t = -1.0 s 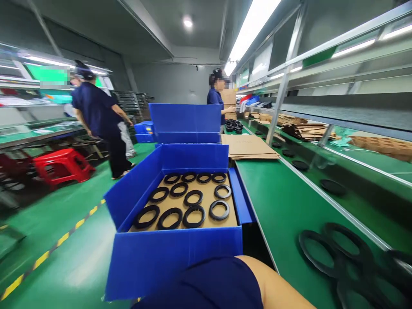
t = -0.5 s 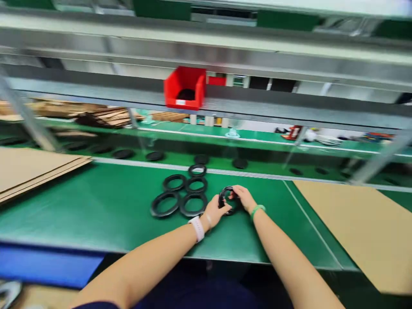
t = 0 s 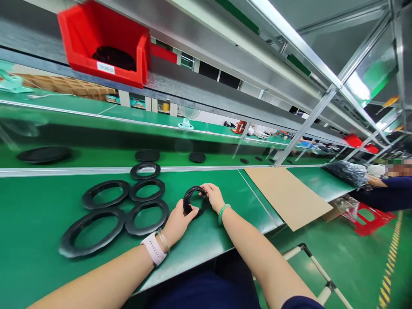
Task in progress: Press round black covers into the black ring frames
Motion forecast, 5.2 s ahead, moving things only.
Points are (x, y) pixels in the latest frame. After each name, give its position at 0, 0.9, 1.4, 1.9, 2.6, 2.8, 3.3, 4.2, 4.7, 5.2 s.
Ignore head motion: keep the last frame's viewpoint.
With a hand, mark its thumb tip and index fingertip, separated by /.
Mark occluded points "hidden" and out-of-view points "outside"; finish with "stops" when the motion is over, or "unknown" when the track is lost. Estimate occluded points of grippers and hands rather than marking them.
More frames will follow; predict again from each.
black ring frame: (196, 202) (193, 215) (192, 223) (188, 219) (190, 220) (191, 220) (192, 219) (190, 222) (190, 220) (188, 227)
round black cover: (244, 160) (241, 162) (218, 164) (196, 195) (196, 199) (195, 199) (194, 202) (194, 207) (193, 208) (191, 216)
right hand: (204, 185)/(200, 189) (245, 163)/(242, 162) (219, 165)/(219, 164) (199, 204)/(194, 202) (199, 204)/(195, 205) (200, 204)/(196, 205) (199, 204)/(195, 205) (200, 204)/(191, 200) (202, 193)/(197, 189) (195, 201)/(199, 200)

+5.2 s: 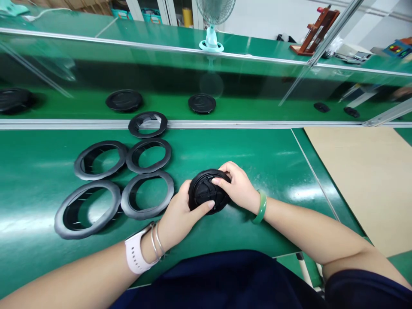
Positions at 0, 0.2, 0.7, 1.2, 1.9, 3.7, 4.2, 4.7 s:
black ring frame: (209, 191) (209, 191) (210, 192) (209, 193) (223, 171) (228, 102) stops
black ring frame: (147, 195) (147, 195) (147, 195) (147, 195) (147, 195) hidden (212, 179) (206, 176)
round black cover: (209, 192) (209, 192) (210, 193) (209, 193) (223, 171) (228, 102) stops
round black cover: (321, 107) (321, 107) (321, 107) (321, 107) (321, 107) (309, 101) (290, 103) (206, 167)
left hand: (212, 200)/(202, 184) (209, 194)/(203, 184) (209, 194)/(202, 186) (209, 195)/(203, 187) (204, 219)/(199, 195) unknown
right hand: (213, 179)/(219, 177) (213, 179)/(218, 178) (214, 179)/(216, 177) (210, 200)/(210, 179) (224, 173)/(222, 157) (309, 109)/(306, 104) (288, 105)/(289, 104) (214, 174)/(208, 173)

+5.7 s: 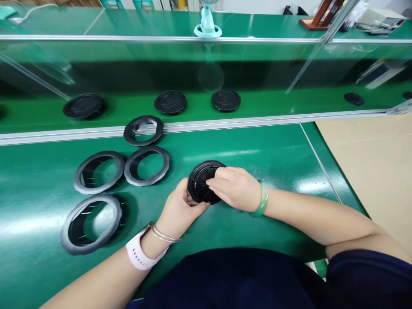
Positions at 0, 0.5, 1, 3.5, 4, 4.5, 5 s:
black ring frame: (208, 182) (208, 184) (207, 185) (249, 100) stops
black ring frame: (147, 166) (147, 166) (147, 166) hidden hidden (204, 186) (202, 181)
round black cover: (209, 184) (209, 184) (207, 186) (249, 99) stops
round black cover: (354, 99) (354, 99) (354, 99) hidden hidden (283, 95) (202, 181)
right hand: (211, 186)/(211, 185) (212, 187)/(202, 177) (212, 171)/(212, 170) (329, 97)/(338, 91) unknown

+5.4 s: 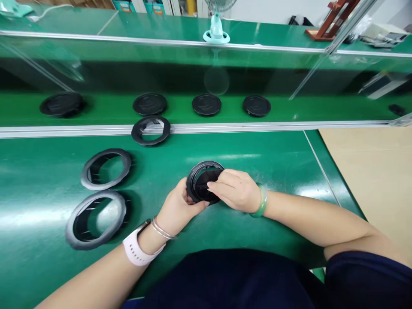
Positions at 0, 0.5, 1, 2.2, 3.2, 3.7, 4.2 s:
left hand: (210, 203)/(199, 181) (210, 204)/(200, 185) (210, 205)/(199, 185) (210, 204)/(199, 189) (211, 204)/(199, 190) (208, 197)/(199, 181) (208, 190)/(201, 186)
right hand: (213, 188)/(209, 187) (212, 188)/(210, 187) (214, 189)/(212, 190) (216, 188)/(214, 191) (215, 187)/(207, 180) (214, 173)/(214, 168) (213, 177)/(219, 173)

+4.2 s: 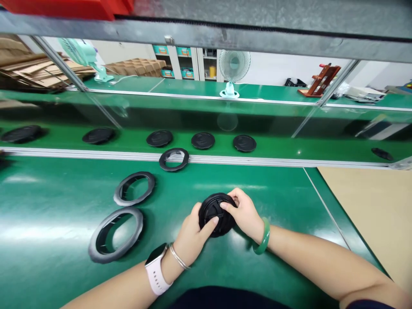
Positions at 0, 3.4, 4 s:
black ring frame: (218, 215) (258, 142) (258, 142)
black ring frame: (174, 159) (189, 175) (212, 207)
round black cover: (218, 215) (258, 141) (258, 141)
round black cover: (382, 154) (323, 143) (212, 188)
left hand: (216, 215)/(210, 212) (181, 180)/(186, 177) (205, 204)/(212, 211)
right hand: (222, 203)/(227, 201) (307, 143)/(310, 147) (224, 191)/(221, 189)

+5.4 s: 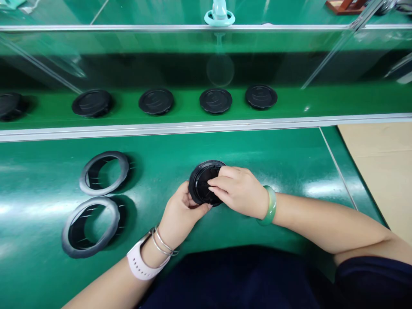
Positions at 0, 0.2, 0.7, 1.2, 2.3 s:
left hand: (214, 204)/(201, 188) (213, 205)/(202, 189) (212, 205)/(199, 188) (213, 205)/(198, 188) (202, 188)/(198, 180)
right hand: (211, 186)/(212, 188) (212, 188)/(213, 188) (214, 188)/(213, 188) (212, 187)/(212, 185) (212, 175)/(217, 172)

